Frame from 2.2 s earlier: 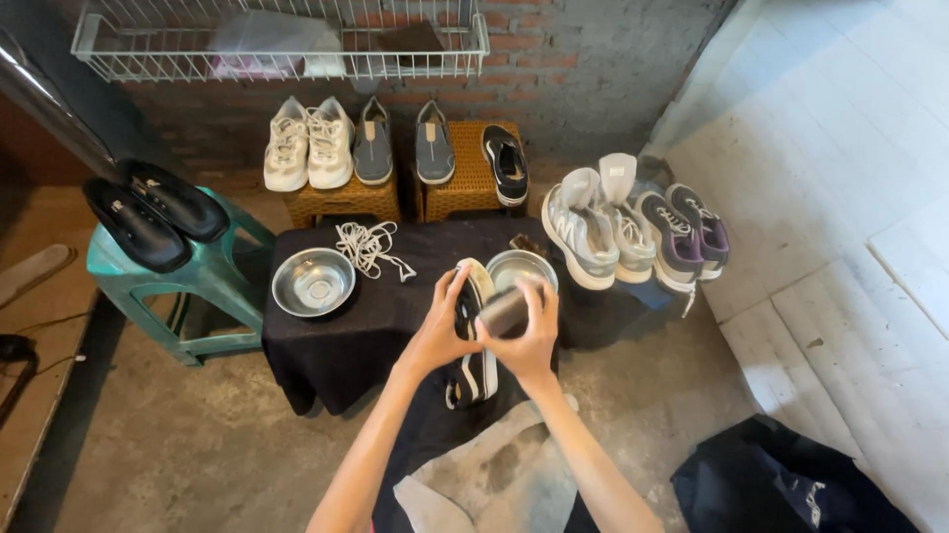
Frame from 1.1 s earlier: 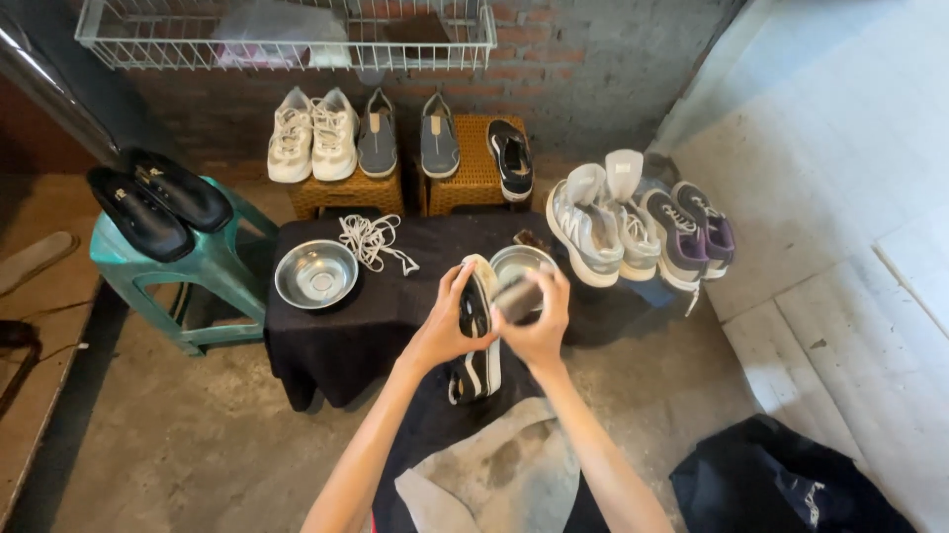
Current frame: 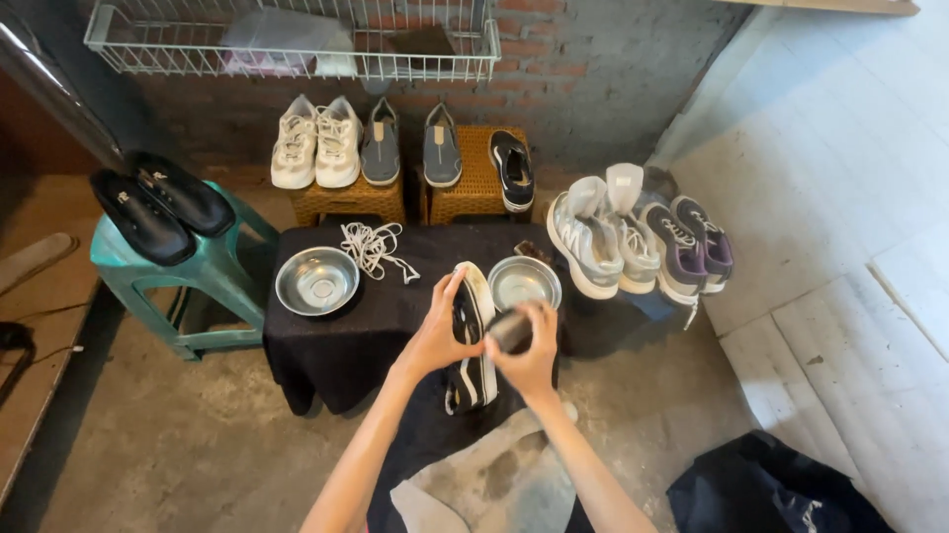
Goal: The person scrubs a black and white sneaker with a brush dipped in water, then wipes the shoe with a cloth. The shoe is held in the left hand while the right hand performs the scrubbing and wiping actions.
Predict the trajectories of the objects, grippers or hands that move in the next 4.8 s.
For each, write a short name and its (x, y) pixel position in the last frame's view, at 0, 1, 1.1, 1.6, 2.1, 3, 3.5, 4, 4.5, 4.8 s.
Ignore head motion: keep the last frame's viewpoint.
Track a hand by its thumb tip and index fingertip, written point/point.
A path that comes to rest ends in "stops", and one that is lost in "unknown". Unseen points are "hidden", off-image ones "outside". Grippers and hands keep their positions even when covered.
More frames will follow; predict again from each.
wooden scrub brush: (509, 329) (514, 322) (515, 293) (519, 287) (510, 299) (513, 298) (508, 315) (510, 323) (508, 333) (516, 299)
right hand: (485, 336)/(518, 309) (487, 329)/(521, 296) (490, 300)/(527, 269) (493, 292)/(530, 263) (486, 304)/(520, 277) (490, 303)/(522, 276) (484, 323)/(516, 293) (487, 331)/(517, 303) (486, 342)/(515, 312) (492, 305)/(524, 277)

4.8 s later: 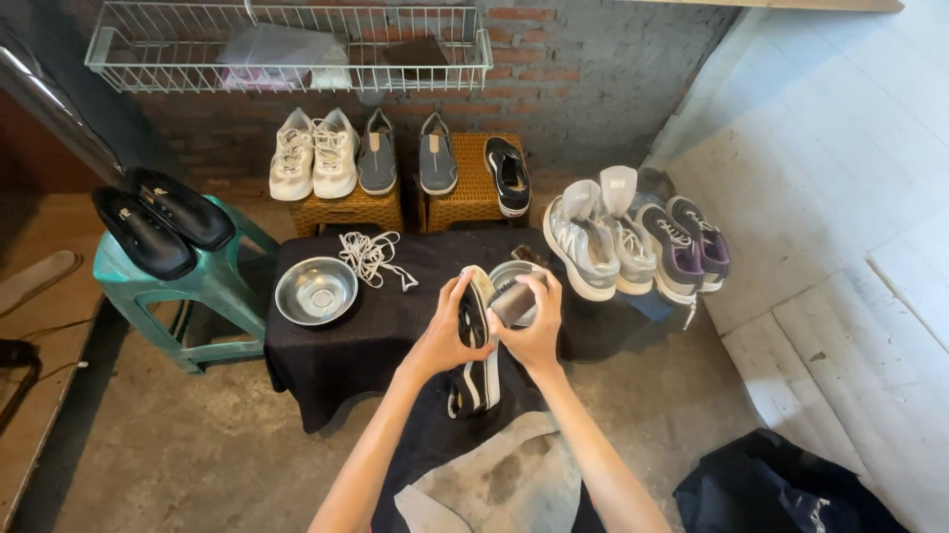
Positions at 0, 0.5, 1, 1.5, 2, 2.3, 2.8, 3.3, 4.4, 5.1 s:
wooden scrub brush: (512, 303) (510, 309) (510, 323) (505, 338) (504, 345) (505, 306) (503, 323) (503, 337) (507, 311) (503, 342)
right hand: (489, 310)/(519, 281) (487, 315)/(518, 288) (486, 331)/(516, 299) (480, 346)/(511, 313) (479, 355)/(509, 323) (479, 313)/(512, 284) (479, 326)/(513, 301) (478, 342)/(510, 314) (482, 315)/(516, 290) (477, 341)/(510, 313)

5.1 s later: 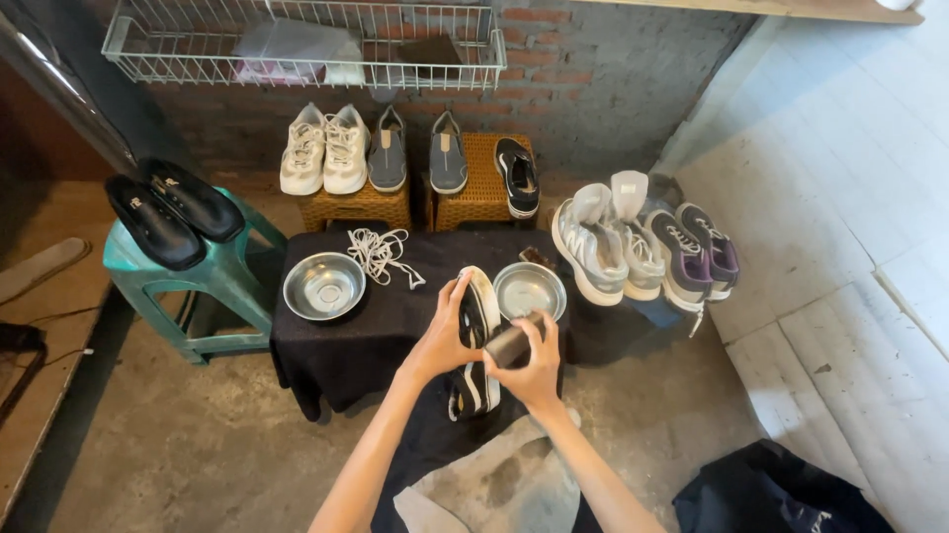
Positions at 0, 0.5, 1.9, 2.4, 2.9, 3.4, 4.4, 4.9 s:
wooden scrub brush: (509, 345) (509, 343) hidden hidden (516, 283) (512, 308) (507, 345) (505, 330)

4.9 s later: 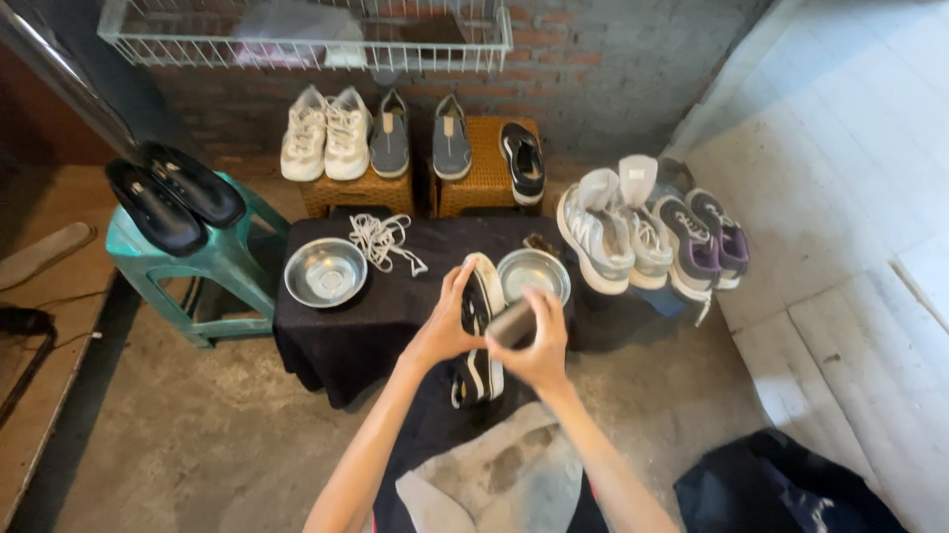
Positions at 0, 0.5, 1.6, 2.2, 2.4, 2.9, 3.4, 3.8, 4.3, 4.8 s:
wooden scrub brush: (510, 323) (520, 316) (517, 333) (512, 341) (523, 287) (514, 328) (509, 323) (505, 330) (502, 335) (526, 298)
right hand: (486, 335)/(526, 293) (493, 335)/(521, 283) (517, 354)/(494, 312) (513, 365)/(483, 312) (505, 325)/(506, 258) (508, 354)/(487, 300) (494, 351)/(498, 285) (491, 352)/(493, 291) (487, 350)/(510, 288) (496, 320)/(528, 268)

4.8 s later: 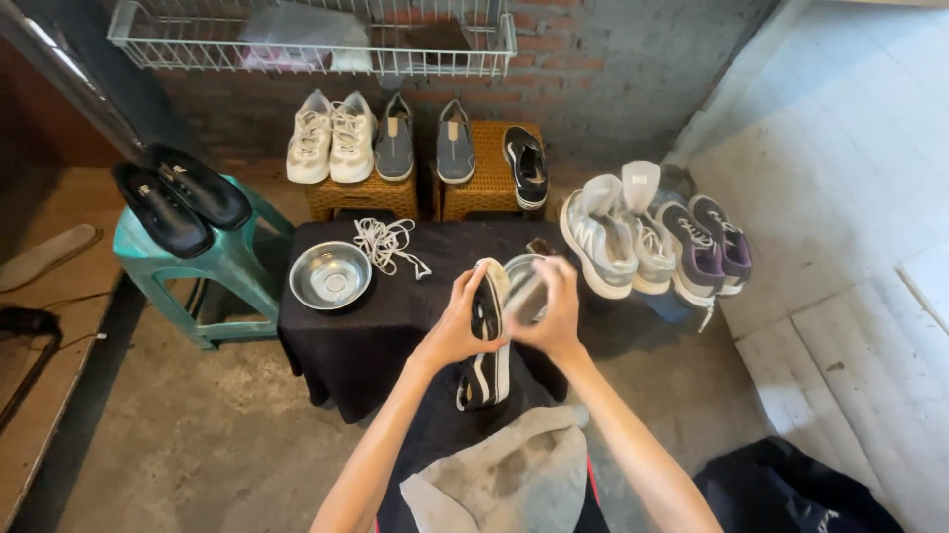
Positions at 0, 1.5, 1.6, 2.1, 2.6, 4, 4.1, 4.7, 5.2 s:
black and white sneaker: (486, 335) (467, 330) (466, 328) (482, 324) (479, 330) (470, 320) (477, 327) (431, 302) (444, 316)
wooden scrub brush: (526, 298) (477, 287) (482, 294) hidden hidden (491, 286) stops
stained gray cloth: (501, 475) (501, 475) (501, 475) (510, 472) (526, 352) (503, 384) (515, 402) (518, 416) (550, 344)
left hand: (501, 348)/(483, 261) (479, 339)/(433, 259) (477, 337)/(432, 258) (493, 324)/(460, 251) (499, 340)/(468, 252) (495, 321)/(450, 256) (496, 319)/(449, 255) (456, 293)/(369, 231) (464, 300)/(383, 236)
right hand: (497, 320)/(529, 268) (472, 310)/(467, 261) (476, 313)/(472, 262) (458, 532)/(443, 483) (527, 316)/(557, 294) (491, 371)/(501, 351) (499, 391)/(509, 374) (492, 407)/(491, 388) (563, 311)/(570, 307)

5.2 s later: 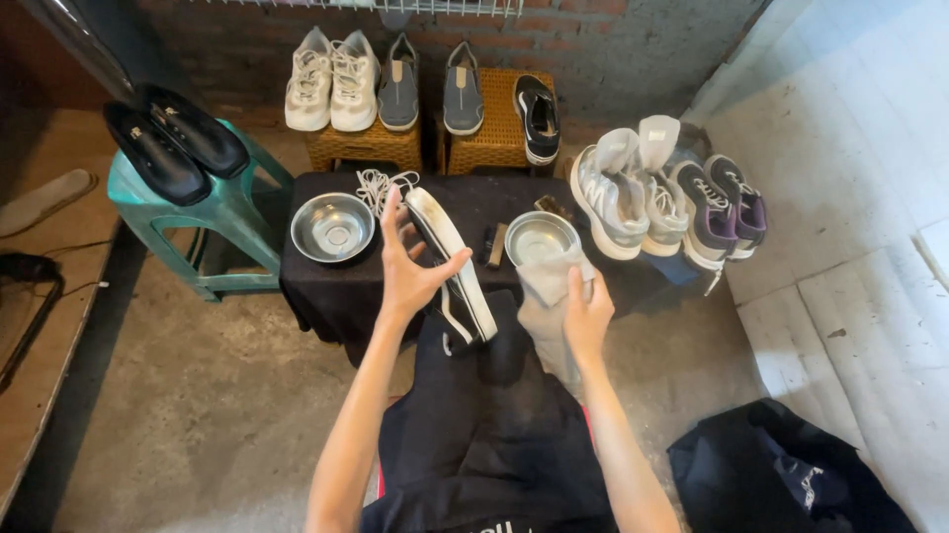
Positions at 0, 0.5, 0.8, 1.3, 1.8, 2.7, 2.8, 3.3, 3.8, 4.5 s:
black and white sneaker: (451, 269) (465, 286) (477, 293) (466, 286) (482, 332) (485, 346) (486, 348) (496, 349) (495, 325) (498, 326)
wooden scrub brush: (495, 246) (495, 246) (495, 246) (495, 246) (495, 246) (514, 210) (528, 217) (547, 239) (545, 230) (548, 250)
stained gray cloth: (556, 303) (517, 339) (528, 326) (528, 387) (506, 449) stops
left hand: (472, 254)/(390, 183) (475, 278)/(415, 221) (490, 270)/(433, 213) (471, 254)/(425, 205) (499, 286)/(465, 237) (504, 297)/(478, 257) (504, 299)/(485, 260) (525, 344)/(506, 263) (522, 322)/(485, 261) (521, 325)/(490, 271)
right hand: (571, 270)/(579, 266) (488, 333)/(489, 308) (506, 321)/(503, 299) (502, 388)/(499, 378) (539, 244)/(534, 228) (497, 238)/(518, 195) (514, 242)/(534, 202) (524, 255)/(551, 227) (524, 246)/(552, 214) (531, 260)/(559, 218)

